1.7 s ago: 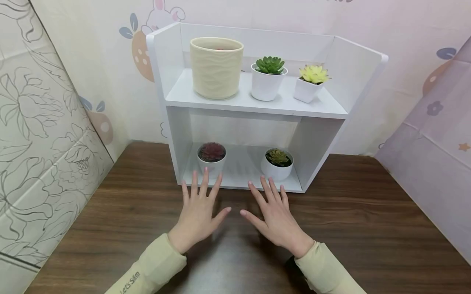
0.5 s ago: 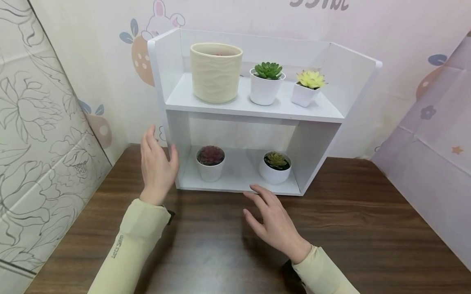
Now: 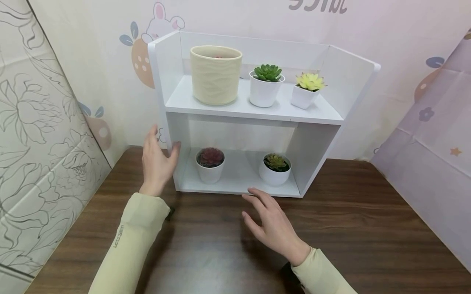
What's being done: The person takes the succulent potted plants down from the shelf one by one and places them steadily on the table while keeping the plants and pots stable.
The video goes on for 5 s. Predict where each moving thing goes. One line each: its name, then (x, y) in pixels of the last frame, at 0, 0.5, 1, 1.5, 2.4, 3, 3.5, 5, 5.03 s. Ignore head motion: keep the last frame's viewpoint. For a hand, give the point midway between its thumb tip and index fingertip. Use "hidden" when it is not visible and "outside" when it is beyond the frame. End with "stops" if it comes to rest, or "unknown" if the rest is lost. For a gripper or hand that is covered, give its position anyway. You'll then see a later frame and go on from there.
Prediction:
left hand: (172, 133) (177, 130) (181, 137) stops
right hand: (250, 206) (249, 205) (249, 201) (251, 182) (246, 122) (245, 85) (236, 71) (223, 64) (223, 64)

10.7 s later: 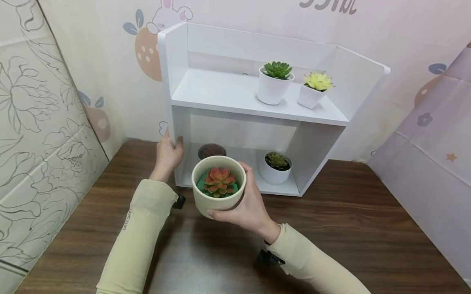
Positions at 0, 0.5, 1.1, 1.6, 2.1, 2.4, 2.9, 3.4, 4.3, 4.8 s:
large cream pot with red succulent: (219, 187) (218, 194) (217, 200) (215, 203) (214, 205) (213, 206) (213, 206) stops
right hand: (227, 188) (227, 194) (226, 199) (223, 203) (222, 204) (221, 205) (222, 205) (223, 207) stops

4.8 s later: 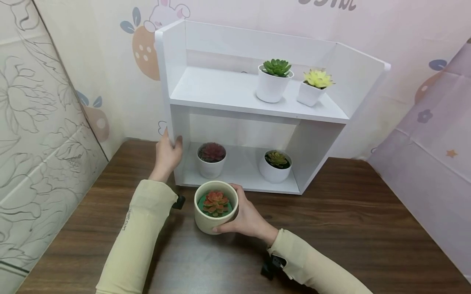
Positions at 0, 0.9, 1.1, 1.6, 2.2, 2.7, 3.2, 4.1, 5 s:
right hand: (225, 208) (231, 202) (232, 199) (236, 191) (240, 179) (245, 169) (257, 156) (275, 135) (285, 117)

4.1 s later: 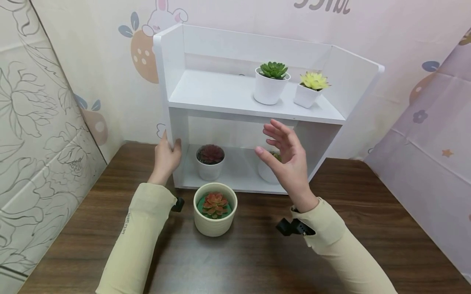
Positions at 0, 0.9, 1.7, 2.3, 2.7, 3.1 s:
right hand: (273, 136) (282, 118) (286, 101) (288, 91) (287, 87) (285, 84)

